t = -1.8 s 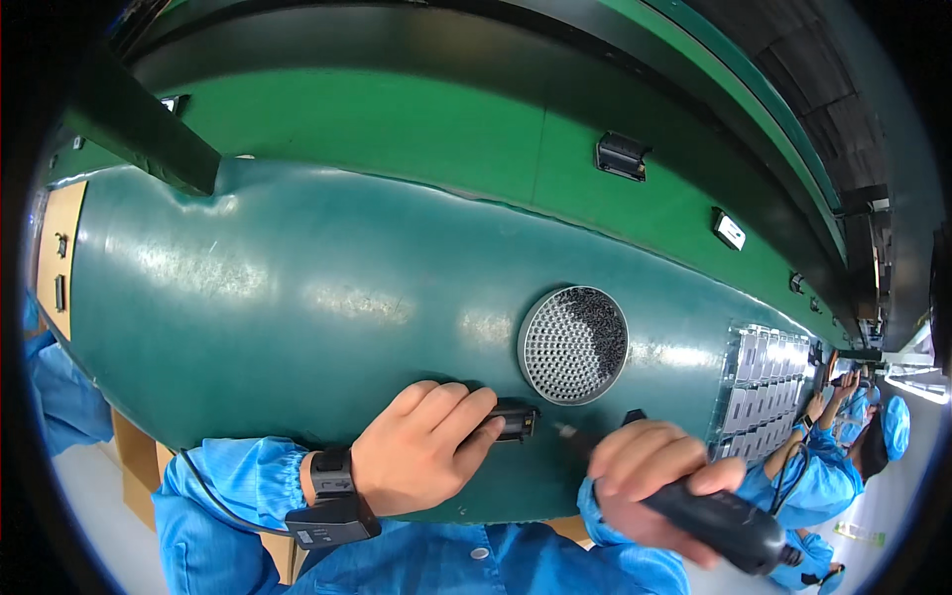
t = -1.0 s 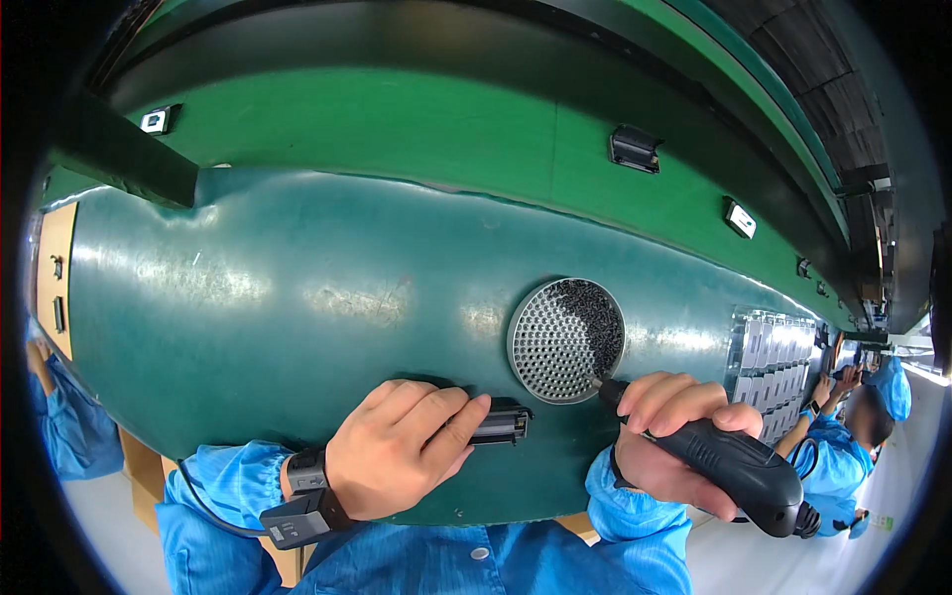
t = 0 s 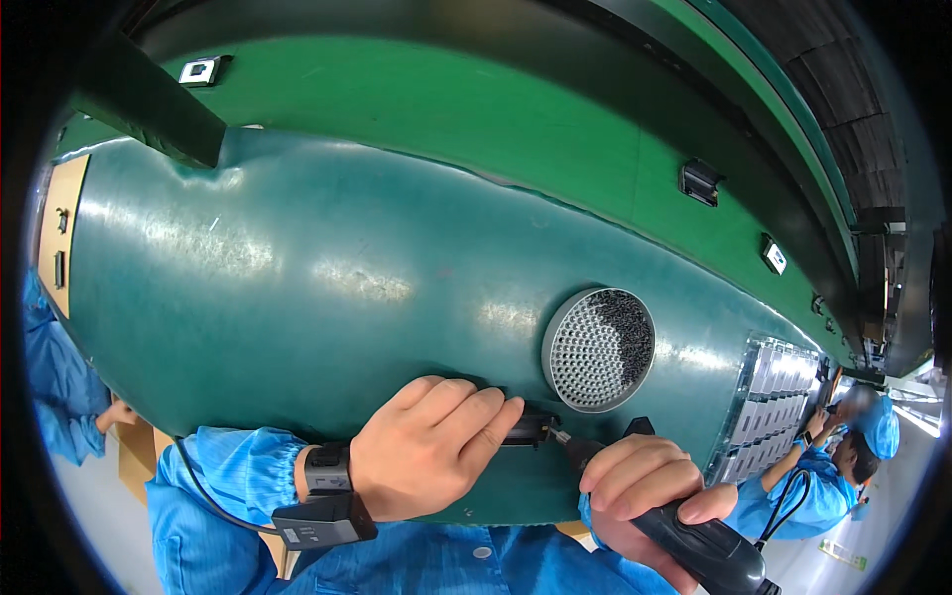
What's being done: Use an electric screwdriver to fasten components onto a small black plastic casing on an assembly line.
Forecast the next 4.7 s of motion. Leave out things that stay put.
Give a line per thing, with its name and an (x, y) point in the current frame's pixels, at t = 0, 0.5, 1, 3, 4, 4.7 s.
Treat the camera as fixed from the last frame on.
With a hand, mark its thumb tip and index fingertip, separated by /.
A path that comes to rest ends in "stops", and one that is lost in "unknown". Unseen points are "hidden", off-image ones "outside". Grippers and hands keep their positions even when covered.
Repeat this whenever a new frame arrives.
black electric screwdriver: (681, 524) (661, 542) (733, 577) (580, 551) (721, 460) (717, 449)
small black plastic casing: (506, 425) (510, 429) (519, 449) (473, 439) (499, 428) (508, 425)
left hand: (478, 449)/(513, 405) (480, 452)/(515, 407) (497, 468)/(530, 424) (446, 454)/(455, 425) (467, 463)/(493, 416) (473, 457)/(500, 411)
right hand: outside/(716, 512) (634, 589)/(667, 513) outside/(767, 546) outside/(585, 519) (747, 552)/(771, 416) (724, 538)/(743, 396)

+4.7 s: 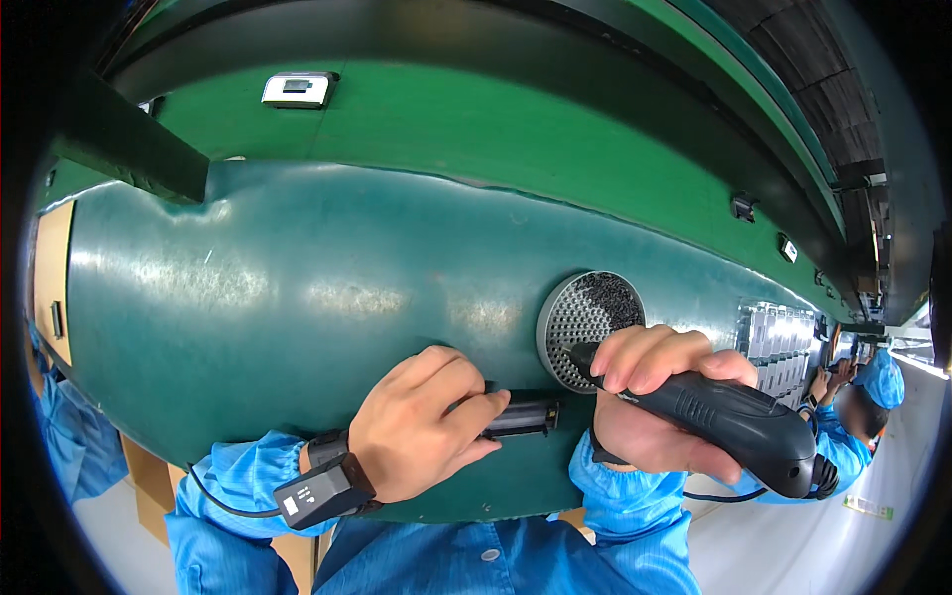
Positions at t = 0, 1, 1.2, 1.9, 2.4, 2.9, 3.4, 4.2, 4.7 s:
black electric screwdriver: (707, 411) (548, 524) (542, 527) (504, 593) (783, 401) (804, 380) (800, 406) (843, 477) (844, 487)
small black plastic casing: (509, 415) (423, 437) (419, 439) (433, 453) (582, 464) (696, 469) (688, 563) outside outside
left hand: (480, 450)/(499, 402) (439, 451)/(446, 413) (437, 452)/(442, 413) (446, 447)/(458, 415) (514, 471)/(535, 405) (560, 483)/(576, 476) (561, 561)/(551, 574) (251, 13)/outside (187, 98)/(177, 86)
right hand: (729, 496)/(724, 356) outside/(547, 489) outside/(540, 489) outside/(486, 554) (831, 452)/(831, 362) (846, 420)/(843, 336) (837, 439)/(833, 361) (861, 489)/(864, 439) (863, 487)/(868, 454)

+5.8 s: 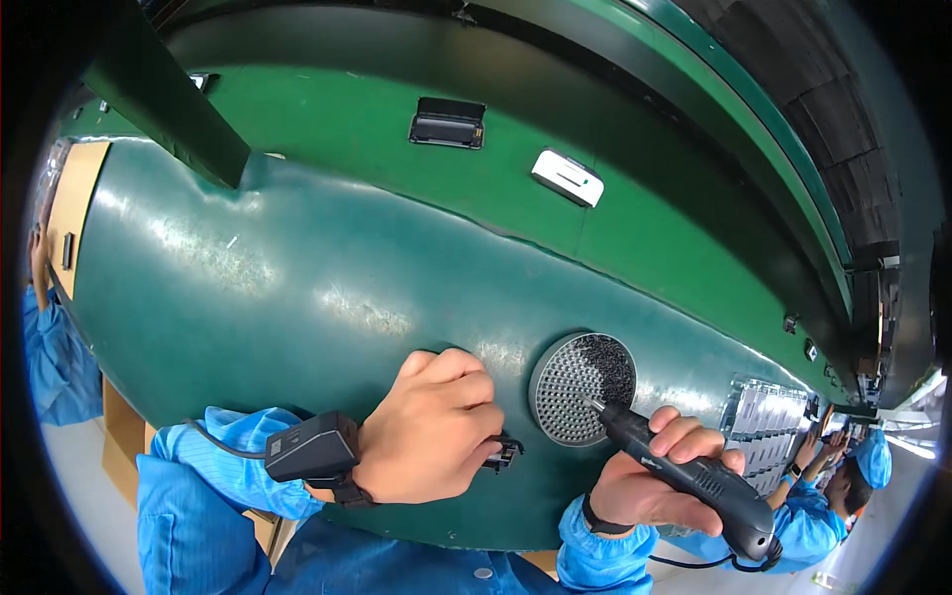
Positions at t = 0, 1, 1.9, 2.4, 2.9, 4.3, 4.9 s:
black electric screwdriver: (687, 470) (673, 478) (672, 451) (664, 484) (557, 538) (652, 454) (648, 454)
left hand: (489, 451)/(490, 437) (449, 449)/(452, 435) (457, 439)/(458, 419) (458, 448)/(460, 432) (449, 430)/(450, 419) (471, 425)/(473, 411) (465, 426)/(469, 413)
right hand: (712, 542)/(737, 448) (697, 537)/(715, 453) (712, 512)/(717, 424) (698, 556)/(718, 466) outside/(591, 535) (675, 529)/(700, 425) (662, 533)/(687, 429)

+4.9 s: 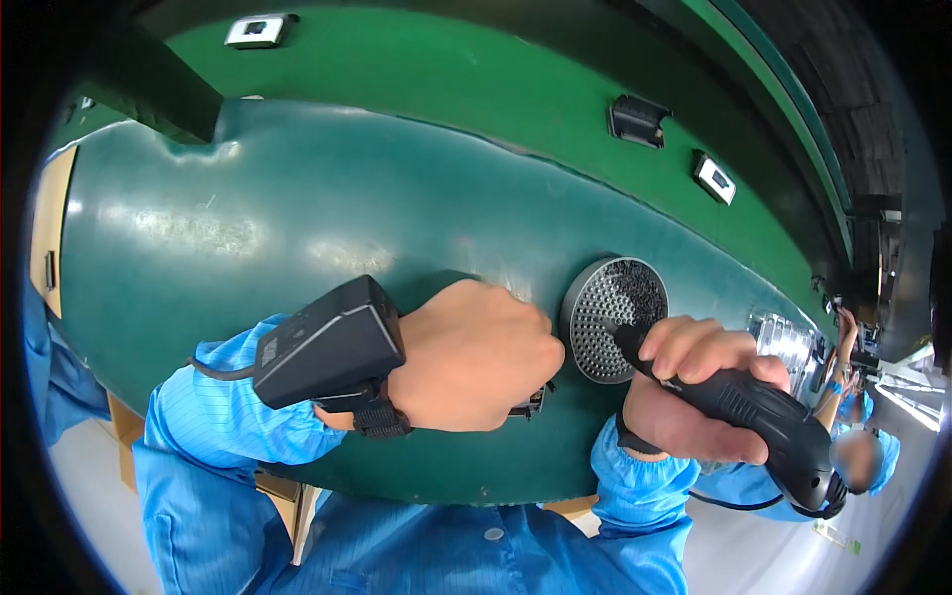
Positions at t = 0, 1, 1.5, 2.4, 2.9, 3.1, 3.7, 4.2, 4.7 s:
black electric screwdriver: (732, 402) (634, 501) (741, 446) (747, 504) (590, 554) (569, 545) (567, 566) (783, 424) (762, 389)
small black plastic casing: (528, 402) (528, 400) (536, 399) (516, 413) (496, 415) (497, 413) (505, 414) (510, 402) (515, 392)
left hand: (498, 380)/(501, 363) (494, 375)/(495, 360) (499, 377)/(504, 359) (473, 462)/(515, 360) (455, 456)/(498, 397) (456, 446)/(495, 397) (461, 444)/(499, 398) (474, 441)/(517, 385) (476, 436)/(518, 365)
right hand: (749, 494)/(775, 370) (618, 586)/(673, 484) (755, 544)/(801, 425) (767, 582)/(815, 480) outside/(637, 539) outside/(630, 544) outside/(579, 542) (797, 512)/(823, 395) (777, 471)/(792, 343)

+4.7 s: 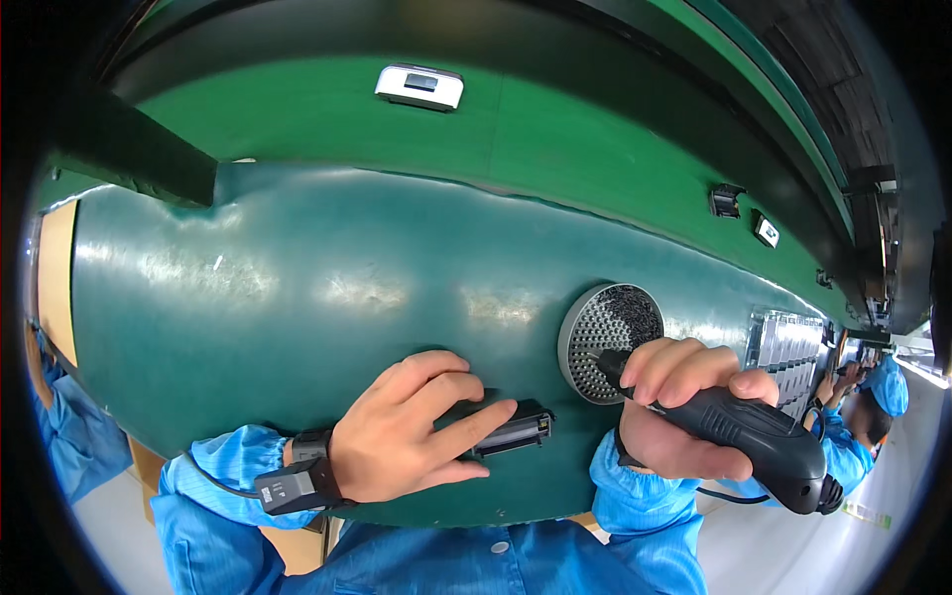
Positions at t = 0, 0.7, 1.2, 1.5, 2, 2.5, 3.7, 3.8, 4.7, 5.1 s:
black electric screwdriver: (721, 422) (527, 594) (385, 568) (365, 565) outside (856, 505) (792, 541) (740, 566) (626, 541) (623, 542)
small black plastic casing: (503, 430) (470, 441) (470, 440) (474, 440) (473, 443) (299, 55) (540, 94) stops
small black plastic casing: (418, 88) (418, 88) (418, 88) (418, 88) (418, 88) (418, 88) (484, 420) stops
left hand: (469, 471)/(499, 409) (401, 474)/(405, 440) (391, 462)/(393, 435) (389, 463)/(390, 436) (407, 504)/(415, 462) (293, 41)/outside (467, 503)/(497, 474) (448, 494)/(479, 469) (425, 454)/(453, 433) (429, 456)/(459, 433)
right hand: (740, 498)/(752, 376) outside outside/(382, 591) outside/(368, 559) outside (860, 538)/(866, 463) outside/(784, 483) outside/(784, 533) outside/(655, 507) outside/(645, 507)

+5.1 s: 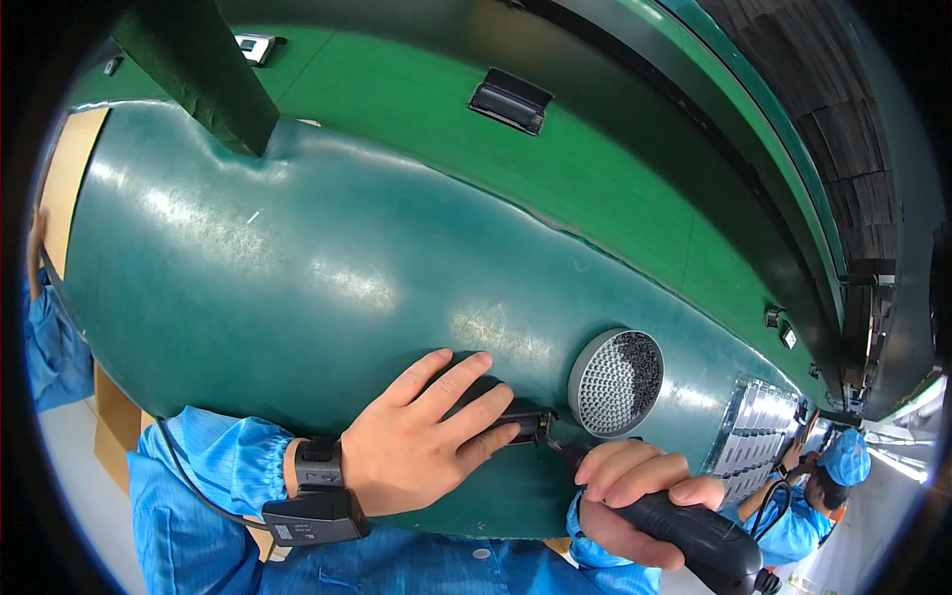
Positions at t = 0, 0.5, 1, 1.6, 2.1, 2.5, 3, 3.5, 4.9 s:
black electric screwdriver: (669, 518) (650, 502) (670, 487) (629, 496) (636, 519) (773, 455) (772, 420) (768, 445) (762, 469)
small black plastic casing: (509, 427) (507, 427) (511, 428) (508, 430) (508, 425) (491, 414) stops
left hand: (481, 448)/(512, 430) (477, 441)/(508, 422) (483, 438)/(506, 420) (481, 432)/(495, 412) (489, 436)/(513, 417) (524, 451)/(564, 411) (534, 440)/(567, 389) (527, 437)/(564, 395) (511, 446)/(551, 399)
right hand: (671, 575)/(687, 489) (649, 564)/(670, 479) (689, 538)/(694, 457) (632, 559)/(653, 470) (590, 557)/(638, 490) (792, 507)/(794, 422) (776, 460)/(767, 381) (755, 496)/(765, 404) (776, 525)/(782, 441)

